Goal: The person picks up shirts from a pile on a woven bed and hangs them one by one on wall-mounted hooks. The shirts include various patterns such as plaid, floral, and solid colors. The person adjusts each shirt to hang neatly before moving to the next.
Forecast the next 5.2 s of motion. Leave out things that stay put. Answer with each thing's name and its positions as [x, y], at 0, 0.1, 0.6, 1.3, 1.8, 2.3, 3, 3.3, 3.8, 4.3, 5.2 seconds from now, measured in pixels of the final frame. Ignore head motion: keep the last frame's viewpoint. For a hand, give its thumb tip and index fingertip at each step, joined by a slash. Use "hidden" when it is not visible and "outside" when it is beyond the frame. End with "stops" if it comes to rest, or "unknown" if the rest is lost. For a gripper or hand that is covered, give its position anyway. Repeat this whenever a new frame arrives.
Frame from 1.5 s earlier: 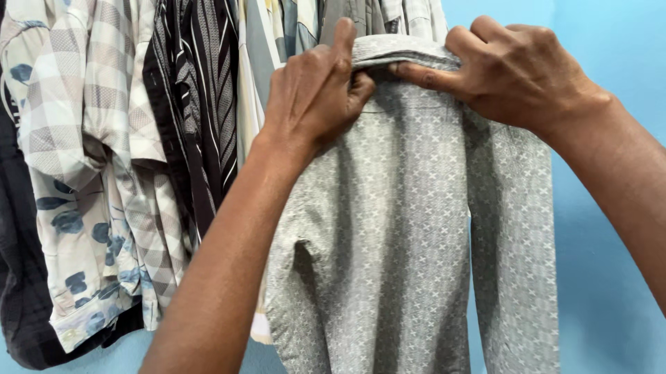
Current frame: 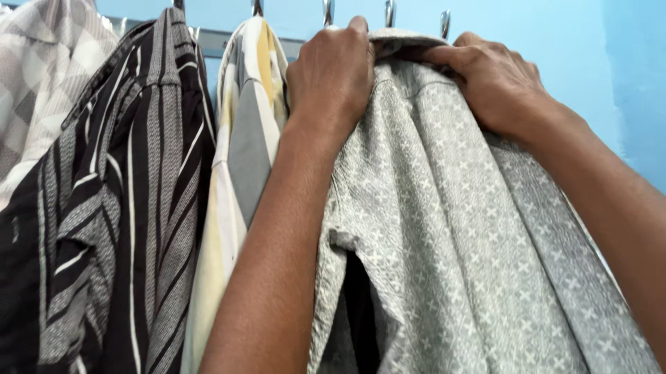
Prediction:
light grey patterned shirt: [442, 223] [451, 218] [434, 209] [432, 221] [430, 215] [415, 210] [397, 247] [391, 268] [376, 308] [392, 343] outside
left hand: [359, 49]/[356, 52] [356, 49]/[354, 54] [355, 60]/[352, 50] [361, 47]/[362, 48] [349, 50]/[351, 48] [329, 71]/[334, 75] [317, 130]/[313, 88] [315, 157]/[305, 130] [370, 247]/[288, 181] [275, 241]/[256, 177] outside
right hand: [448, 75]/[424, 60] [446, 73]/[430, 60] [440, 44]/[417, 32] [429, 62]/[401, 53] [418, 46]/[397, 45] [380, 68]/[382, 62] [388, 115]/[384, 95] [386, 116]/[395, 116] [369, 202]/[410, 149] [450, 265]/[466, 207] outside

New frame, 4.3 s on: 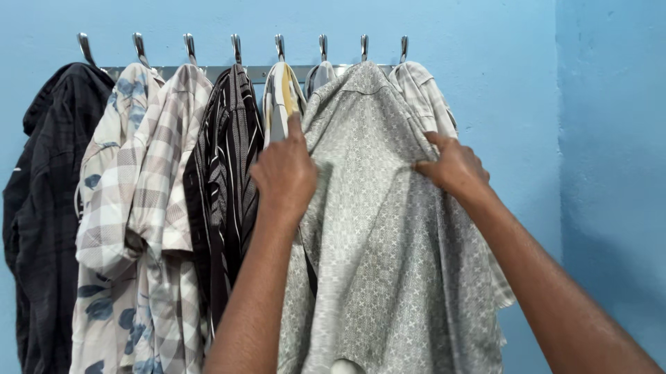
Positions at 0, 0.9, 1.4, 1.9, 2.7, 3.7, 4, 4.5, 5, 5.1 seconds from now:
light grey patterned shirt: [380, 229] [409, 259] [406, 290] [412, 321] outside stops
left hand: [303, 155]/[291, 118] [338, 289]/[348, 227] outside/[328, 359] outside outside unknown
right hand: [410, 171]/[426, 136] [452, 273]/[452, 233] outside/[474, 350] outside outside outside unknown

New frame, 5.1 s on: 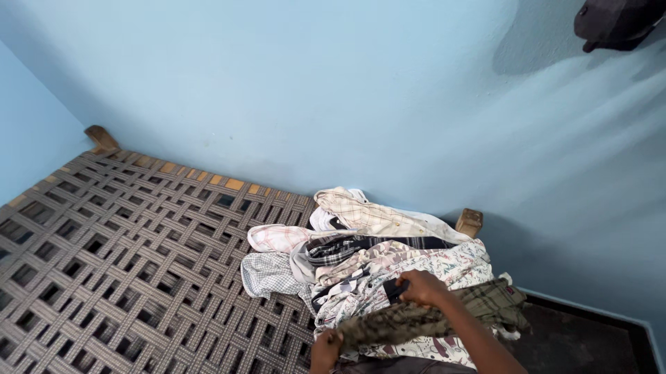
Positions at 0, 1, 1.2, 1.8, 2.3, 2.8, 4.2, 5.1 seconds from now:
olive green plaid shirt: [421, 320] [425, 290] [416, 277] [502, 231] [635, 233] outside outside outside
left hand: [346, 329]/[339, 332] [380, 279]/[370, 263] [371, 257]/[363, 242] [495, 207]/[474, 187] [621, 215]/[632, 194] outside unknown
right hand: [400, 297]/[398, 285] [407, 246]/[403, 231] [416, 231]/[413, 215] [579, 174]/[580, 155] outside outside unknown

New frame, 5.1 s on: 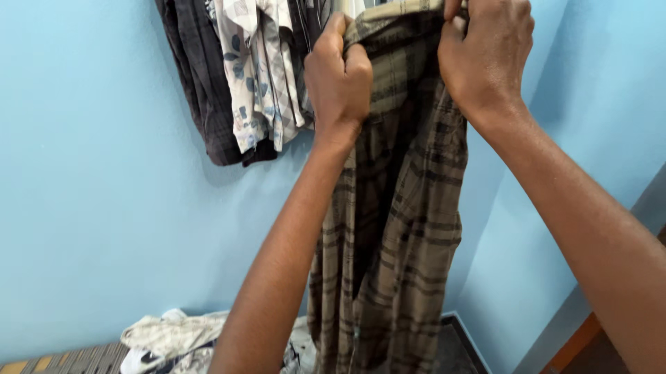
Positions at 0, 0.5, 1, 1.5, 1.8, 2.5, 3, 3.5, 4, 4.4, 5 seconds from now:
olive green plaid shirt: [393, 208] [392, 121] [379, 68] [371, 20] outside outside outside outside outside outside outside
left hand: [351, 47]/[360, 32] outside outside outside outside outside outside outside outside outside outside
right hand: [465, 23]/[456, 27] outside outside outside outside outside outside outside outside outside outside

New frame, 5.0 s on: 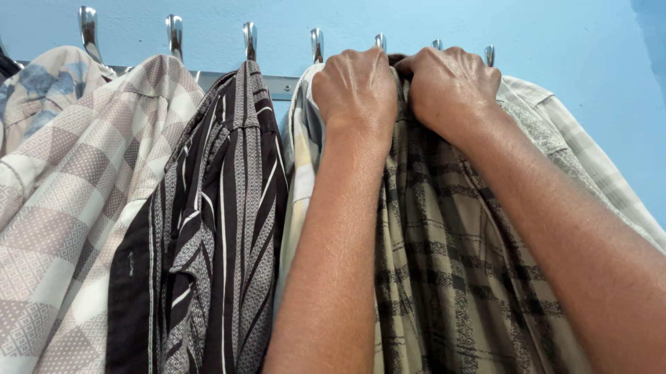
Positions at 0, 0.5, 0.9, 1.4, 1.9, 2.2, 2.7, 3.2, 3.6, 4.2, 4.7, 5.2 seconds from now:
olive green plaid shirt: [453, 249] [447, 249] [444, 252] [438, 280] [427, 296] [411, 316] outside outside outside outside outside outside
left hand: [368, 78]/[368, 84] [365, 75]/[361, 84] [364, 74]/[356, 78] [359, 117]/[357, 109] [341, 194]/[337, 127] [327, 216]/[343, 153] [320, 303]/[324, 300] outside/[294, 325] outside/[266, 350] outside outside unknown
right hand: [431, 83]/[399, 68] [426, 82]/[401, 72] [420, 70]/[398, 64] [439, 116]/[409, 97] [419, 177]/[430, 121] [428, 257]/[433, 153] [486, 317]/[473, 190] outside/[514, 224] outside/[664, 263] outside outside unknown

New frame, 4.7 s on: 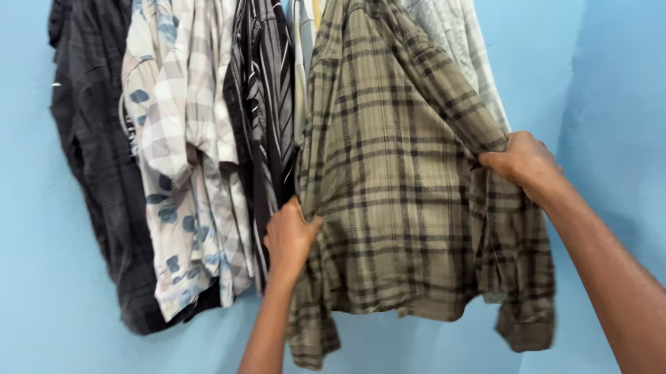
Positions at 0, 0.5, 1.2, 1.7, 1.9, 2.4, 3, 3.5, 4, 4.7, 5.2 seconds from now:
olive green plaid shirt: [395, 171] [373, 186] [389, 188] [391, 196] [384, 216] [384, 216] [384, 216] hidden hidden hidden hidden
left hand: [320, 220]/[299, 212] [284, 281]/[254, 266] outside outside outside outside outside outside outside outside outside
right hand: [481, 165]/[499, 162] [452, 205]/[486, 182] [454, 349]/[453, 334] outside/[447, 365] outside outside outside outside outside outside unknown

